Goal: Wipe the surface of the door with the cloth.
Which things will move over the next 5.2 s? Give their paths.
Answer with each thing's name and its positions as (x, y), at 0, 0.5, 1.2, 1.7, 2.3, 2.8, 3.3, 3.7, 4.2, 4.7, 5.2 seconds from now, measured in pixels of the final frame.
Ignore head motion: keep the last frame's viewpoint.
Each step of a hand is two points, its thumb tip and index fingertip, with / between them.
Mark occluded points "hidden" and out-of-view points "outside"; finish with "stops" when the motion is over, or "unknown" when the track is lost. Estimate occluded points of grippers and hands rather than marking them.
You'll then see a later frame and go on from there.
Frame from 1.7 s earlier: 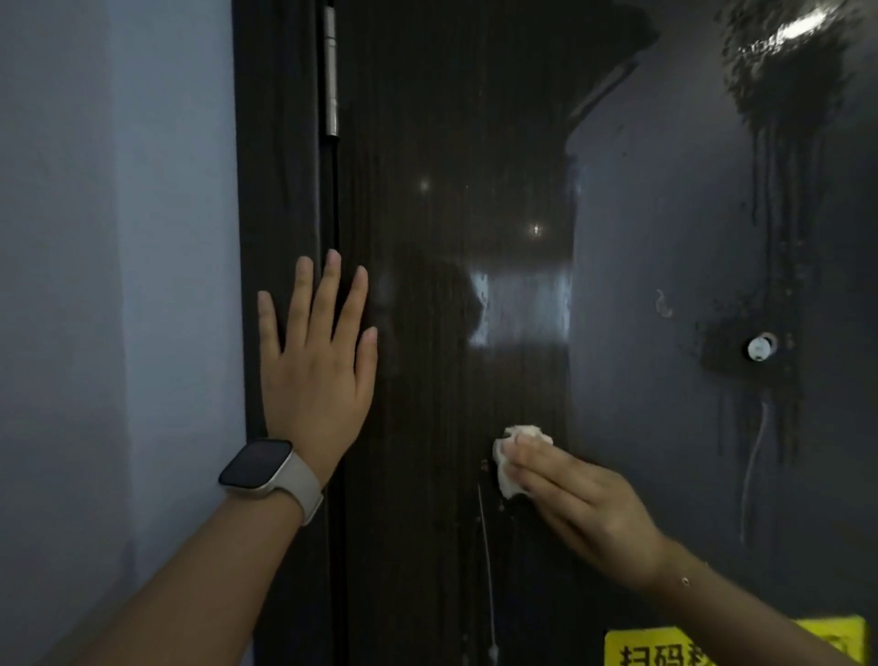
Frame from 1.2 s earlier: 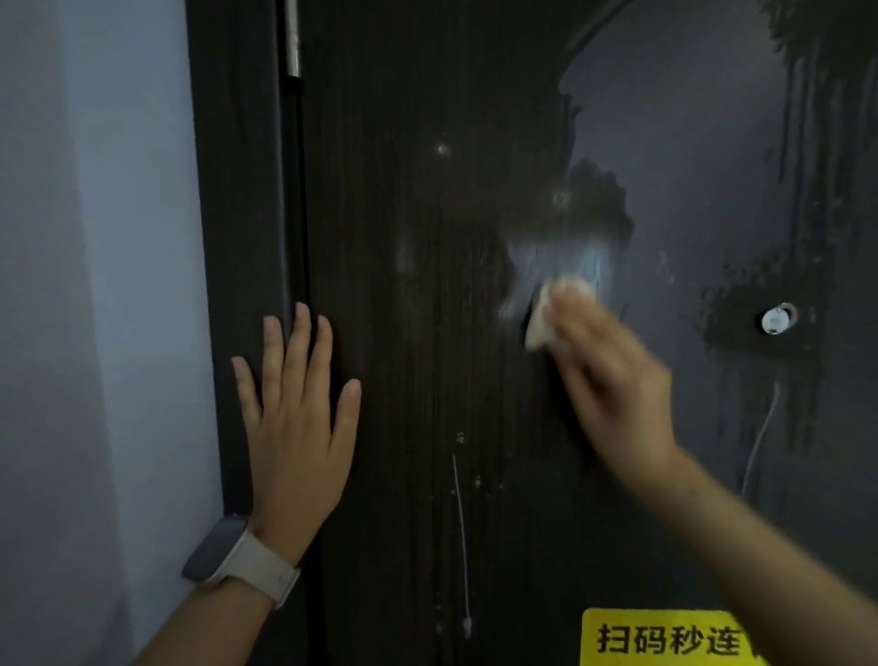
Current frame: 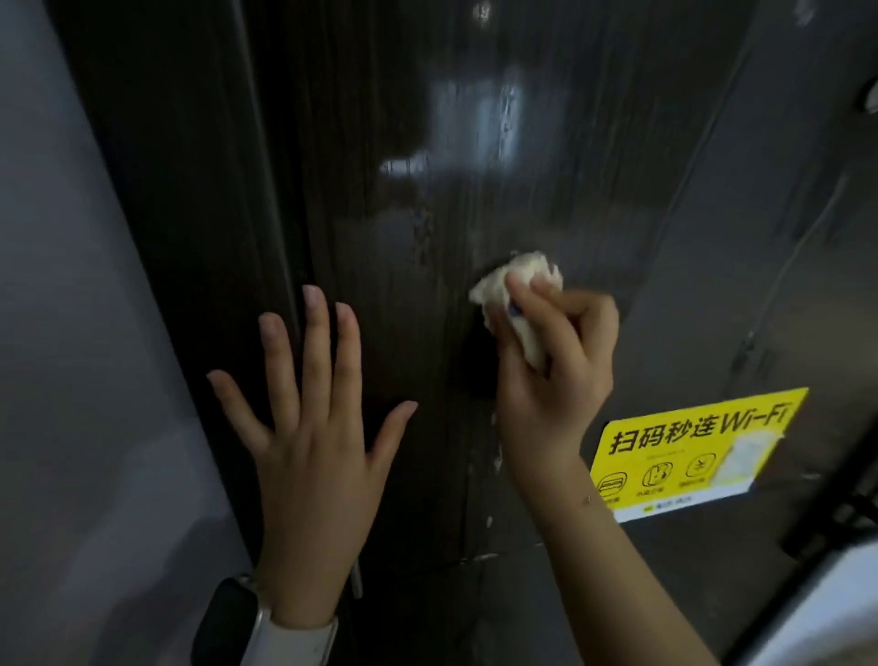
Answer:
crumpled white cloth: (519, 297) (516, 345) (563, 331) (471, 362) (491, 322) (481, 330) (511, 458) (510, 390) (495, 423) (490, 467) (503, 494)
left hand: (408, 397)/(335, 304) (409, 391)/(335, 303) (412, 391)/(335, 300) (410, 391)/(335, 301) (410, 393)/(336, 302) (417, 419)/(347, 331) (422, 432)/(354, 341) (426, 442)/(363, 360) stops
right hand: (508, 311)/(520, 282) (510, 362)/(517, 332) (552, 332)/(566, 312) (474, 378)/(474, 346) (491, 328)/(502, 300) (483, 342)/(491, 312) (511, 466)/(518, 438) (506, 400)/(518, 377) (497, 436)/(505, 411) (497, 481)/(498, 453) (506, 509)/(506, 479)

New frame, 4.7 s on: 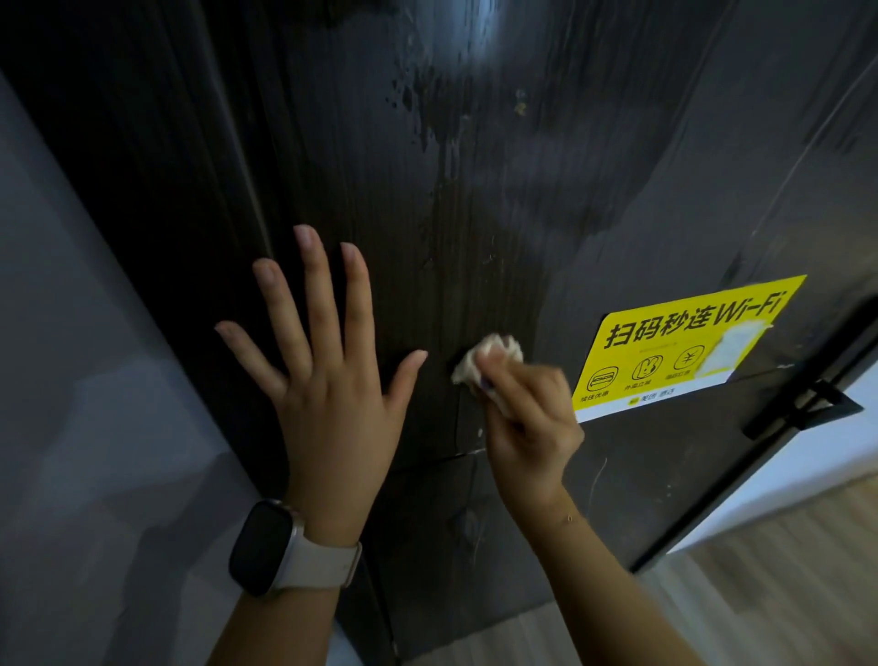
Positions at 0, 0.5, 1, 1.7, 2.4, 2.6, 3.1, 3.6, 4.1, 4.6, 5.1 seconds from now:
crumpled white cloth: (484, 364) (497, 390) (407, 439) (449, 451) (394, 476) (521, 441) (493, 364) (415, 458) (385, 373) (348, 130) (329, 314)
left hand: (419, 337)/(340, 242) (420, 339)/(341, 244) (367, 412)/(266, 367) (361, 417)/(270, 367) (362, 413)/(266, 364) (361, 413)/(267, 360) (342, 421)/(273, 370) (326, 435)/(275, 371) (323, 433)/(278, 370) (329, 444)/(280, 372) (324, 447)/(279, 370)
right hand: (491, 378)/(493, 349) (500, 405)/(500, 376) (415, 454)/(408, 426) (460, 467)/(450, 451) (404, 493)/(396, 473) (521, 459)/(527, 436) (492, 376)/(504, 350) (419, 466)/(407, 440) (397, 388)/(380, 366) (364, 127)/(344, 78) (357, 326)/(322, 302)

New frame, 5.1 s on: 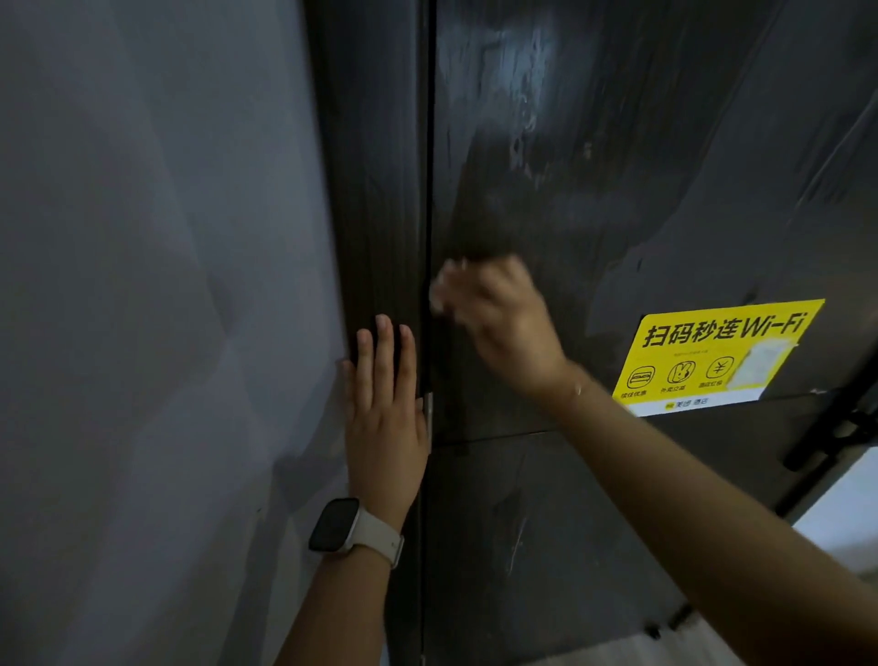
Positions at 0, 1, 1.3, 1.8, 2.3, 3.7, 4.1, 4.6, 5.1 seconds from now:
crumpled white cloth: (442, 288) (525, 289) (639, 205) (619, 290) (601, 375) (810, 259) (815, 235) (804, 225) (785, 247)
left hand: (419, 396)/(399, 328) (434, 403)/(401, 326) (519, 358)/(527, 273) (559, 320)/(547, 245) (566, 320)/(548, 242) (686, 295)/(683, 205) stops
right hand: (459, 298)/(439, 279) (534, 294)/(526, 268) (646, 205)/(647, 179) (633, 299)/(623, 273) (611, 385)/(604, 361) (809, 264)/(828, 241) (810, 244)/(839, 216) (798, 232)/(821, 204) (785, 249)/(797, 220)

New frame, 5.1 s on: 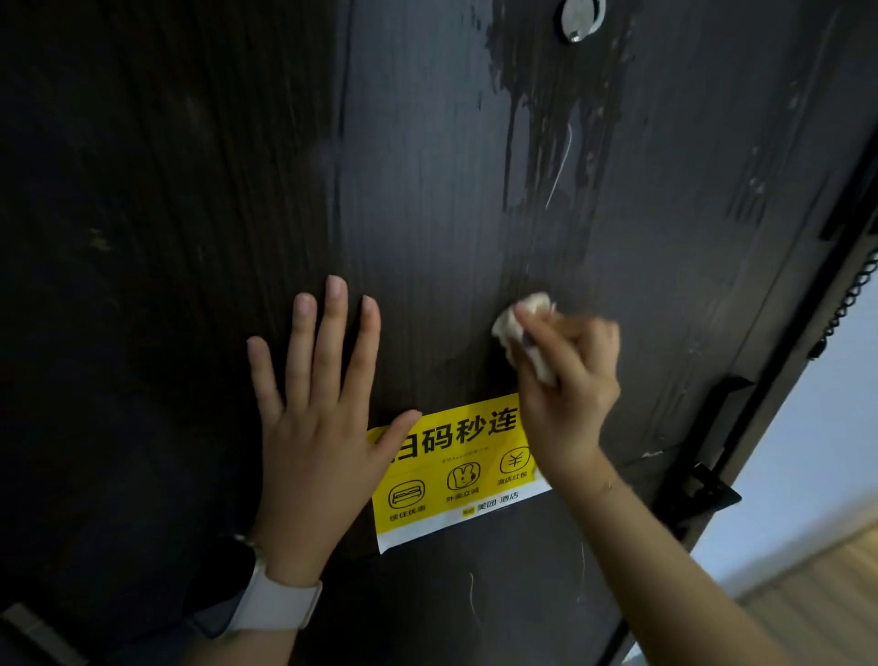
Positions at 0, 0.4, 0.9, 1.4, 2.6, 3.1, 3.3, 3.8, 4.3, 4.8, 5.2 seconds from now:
crumpled white cloth: (523, 328) (530, 276) (538, 300) (518, 298) (569, 132) (583, 128) (470, 335) (431, 325) (445, 252) (552, 96) (441, 180)
left hand: (416, 401)/(363, 293) (411, 400)/(359, 295) (413, 401)/(361, 296) (413, 385)/(363, 297) (424, 326)/(352, 207) (420, 329)/(350, 210) (406, 331)/(352, 217) (323, 336)/(265, 218) (287, 328)/(242, 212) (285, 324)/(241, 210) (263, 334)/(237, 212)
right hand: (528, 329)/(526, 296) (538, 284)/(533, 248) (546, 304)/(541, 272) (527, 303)/(516, 273) (595, 142)/(582, 99) (604, 137)/(609, 93) (500, 341)/(476, 318) (448, 329)/(430, 306) (460, 269)/(453, 222) (549, 120)/(567, 59) (465, 190)/(437, 161)

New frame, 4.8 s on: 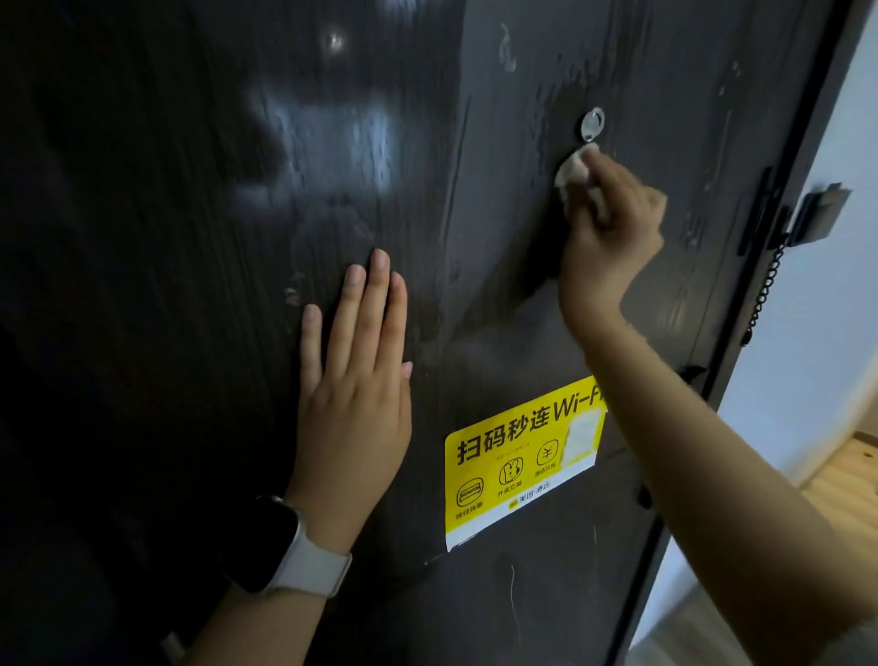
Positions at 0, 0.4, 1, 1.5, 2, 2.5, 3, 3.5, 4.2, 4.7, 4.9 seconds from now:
crumpled white cloth: (578, 176) (508, 235) (552, 118) (544, 38) (511, 37) (619, 77) outside outside outside outside outside
left hand: (400, 351)/(385, 267) (383, 361)/(383, 269) (407, 359)/(389, 274) (407, 195)/(385, 56) (406, 180)/(378, 41) (421, 152)/(401, 28) outside outside outside outside outside
right hand: (577, 191)/(587, 153) (525, 241)/(506, 223) (568, 146)/(569, 90) (556, 74)/(559, 12) (537, 72)/(529, 7) (635, 98)/(631, 54) outside outside outside outside outside

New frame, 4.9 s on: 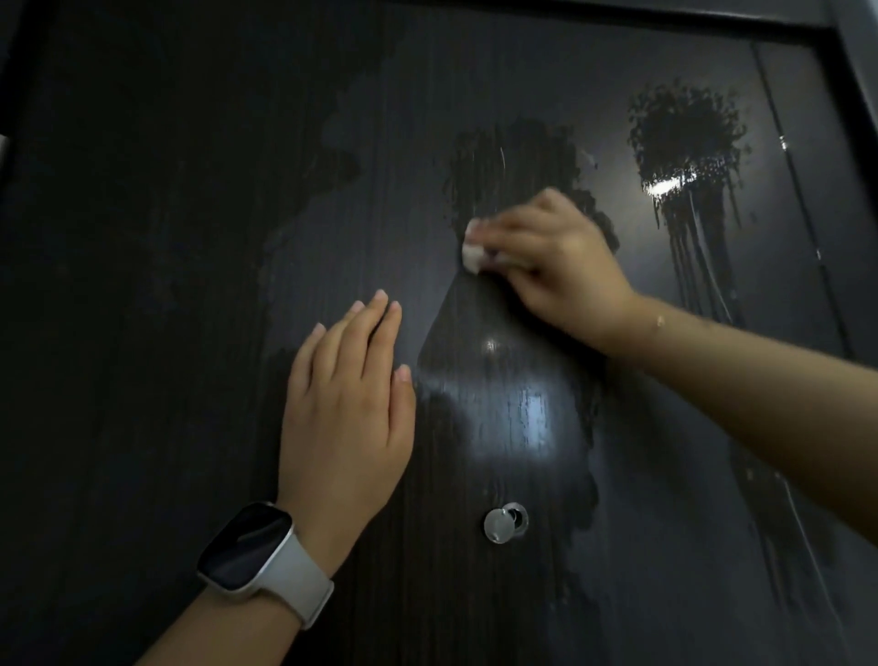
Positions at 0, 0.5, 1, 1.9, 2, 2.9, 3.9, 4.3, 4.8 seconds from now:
crumpled white cloth: (475, 247) (495, 218) (492, 229) (446, 242) (372, 335) (341, 335) (280, 283) (314, 179) (323, 87)
left hand: (397, 365)/(387, 306) (400, 362)/(387, 307) (341, 295)/(348, 246) (272, 261)/(282, 215) (270, 262)/(282, 213) (240, 250)/(249, 198) (228, 256)/(243, 198) (240, 245)/(243, 200) (244, 252)/(246, 203)
right hand: (497, 255)/(476, 239) (502, 217)/(494, 211) (500, 229)/(493, 217) (446, 244)/(443, 223) (395, 348)/(373, 324) (361, 358)/(340, 327) (298, 289)/(273, 253) (334, 190)/(317, 152) (338, 100)/(328, 64)

